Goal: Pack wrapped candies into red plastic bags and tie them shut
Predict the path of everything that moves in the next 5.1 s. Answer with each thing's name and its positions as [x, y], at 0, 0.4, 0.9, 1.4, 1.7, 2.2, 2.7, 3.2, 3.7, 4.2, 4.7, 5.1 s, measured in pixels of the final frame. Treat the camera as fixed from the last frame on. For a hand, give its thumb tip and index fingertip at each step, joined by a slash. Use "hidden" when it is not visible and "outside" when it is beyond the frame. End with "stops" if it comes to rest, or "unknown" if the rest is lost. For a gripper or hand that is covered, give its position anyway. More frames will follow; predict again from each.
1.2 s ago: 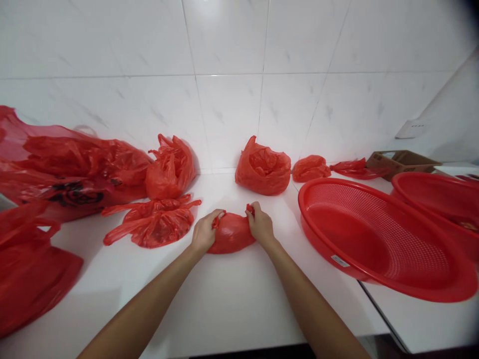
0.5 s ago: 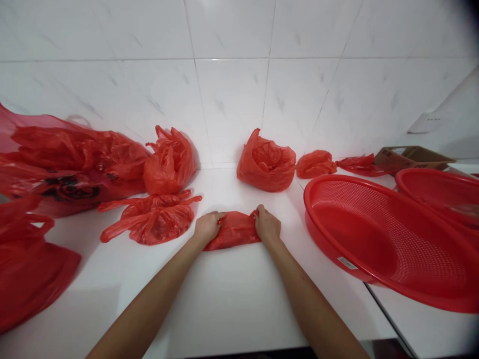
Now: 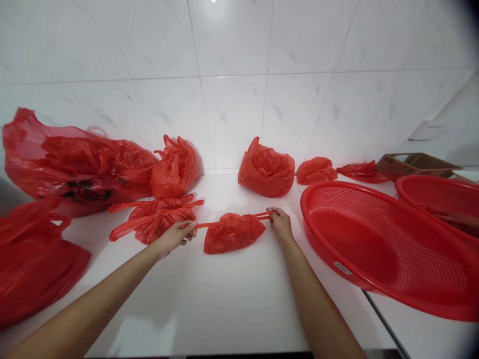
red plastic bag of candies: [234, 233] [244, 237] [151, 261] [132, 251] [146, 236] stops
red bag stuffed with spare bags: [266, 172] [266, 172] [266, 172] [266, 172] [266, 172] [266, 169] [227, 181] [219, 179] stops
large empty red colander: [389, 244] [389, 244] [389, 244] [389, 244] [389, 244] [389, 244] [389, 244] [389, 244] [382, 238] [336, 183] [424, 222] outside
red colander with wrapped candies: hidden hidden hidden hidden hidden hidden hidden outside outside outside outside [383, 247]
left hand: [201, 221]/[195, 236] [239, 223]/[239, 215] [163, 233]/[165, 232] [128, 265]/[142, 224] [161, 235]/[168, 213] [202, 218]/[206, 204] [241, 198]/[239, 185] [246, 198]/[245, 180] [324, 212]/[305, 205] [274, 190]/[278, 186] unknown
right hand: [269, 209]/[268, 211] [272, 213]/[271, 211] [264, 216]/[263, 214] [259, 220]/[258, 221] [258, 221]/[256, 222] [272, 194]/[282, 183] [259, 213]/[257, 203] [320, 275]/[316, 252] outside outside [390, 314]/[383, 303] [353, 309]/[346, 290]

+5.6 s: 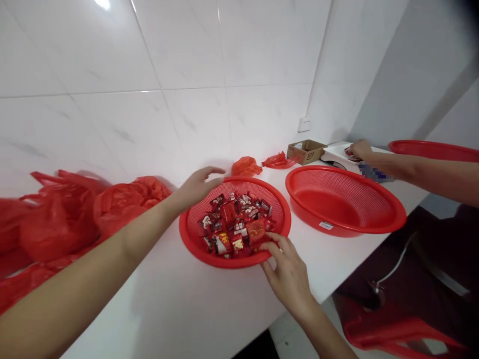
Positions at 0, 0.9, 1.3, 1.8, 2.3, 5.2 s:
red bag stuffed with spare bags: [131, 204] [132, 209] [129, 210] [145, 197] [145, 192] [145, 192]
red colander with wrapped candies: [235, 222] [241, 186] stops
red plastic bag of candies: hidden hidden hidden [143, 134] [170, 239] [200, 274]
left hand: [226, 179]/[227, 174] [131, 214]/[122, 200] [141, 226]/[123, 205] [134, 210]/[126, 198] [146, 241]/[152, 239] [160, 282]/[168, 263]
right hand: [267, 256]/[260, 248] [254, 207]/[259, 197] [143, 206]/[141, 202] [155, 161]/[154, 161] [201, 221]/[199, 217] [221, 188]/[221, 180]

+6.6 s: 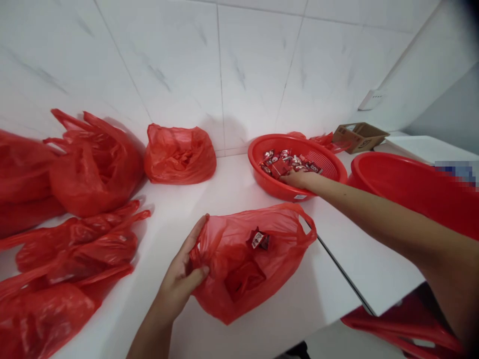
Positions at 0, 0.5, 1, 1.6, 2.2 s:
red and white wrapped candy: hidden [268, 163] [271, 165] [251, 238] [261, 258]
left hand: [212, 261]/[204, 218] [211, 258]/[203, 220] [211, 257]/[201, 218] [210, 257]/[196, 215] [206, 254]/[185, 214]

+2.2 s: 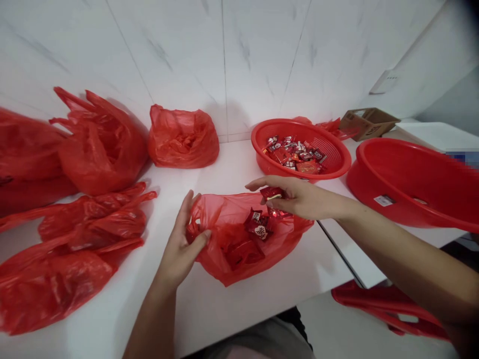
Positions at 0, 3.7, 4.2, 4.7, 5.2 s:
red plastic bag of candies: [245, 236] hidden [226, 258] [260, 268] [245, 272]
right hand: [271, 203]/[248, 188] [259, 147]/[257, 147] [285, 232]/[268, 209] [379, 109]/[354, 92] [167, 146]/[174, 125]

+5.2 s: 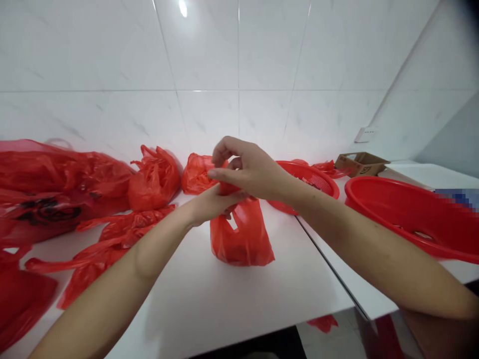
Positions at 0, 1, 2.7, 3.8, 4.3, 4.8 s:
red plastic bag of candies: [242, 233] [249, 244] [220, 285] hidden hidden [117, 276]
left hand: [252, 189]/[254, 195] [226, 206]/[240, 199] [187, 266]/[187, 244] unknown
right hand: [218, 174]/[220, 169] [240, 206]/[231, 208] [215, 247]/[224, 231] [225, 253]/[224, 249] [242, 241]/[241, 239] [237, 182]/[232, 185]

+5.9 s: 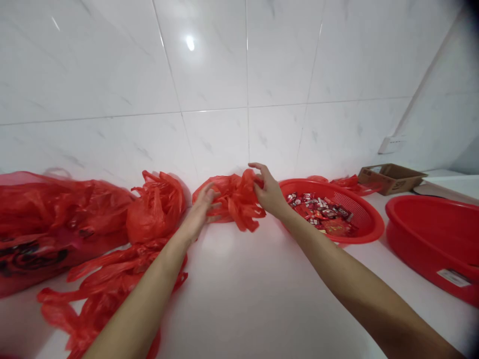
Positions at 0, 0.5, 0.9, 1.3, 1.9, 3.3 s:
red bag stuffed with spare bags: [215, 197] [227, 208] stops
red colander with wrapped candies: [328, 211] [328, 211] [328, 211] [328, 211] [328, 211] [348, 223]
empty red plastic bag: [245, 199] [273, 231] [291, 254] [281, 299] [313, 307] outside
left hand: [214, 195]/[215, 184] [227, 242]/[227, 238] [234, 258]/[229, 252] [258, 290]/[251, 278] [256, 303]/[258, 261] [320, 307]/[314, 294]
right hand: [251, 183]/[247, 167] [333, 206]/[331, 196] [372, 249]/[364, 217] [305, 290]/[283, 274] outside/[351, 286] outside/[457, 333]

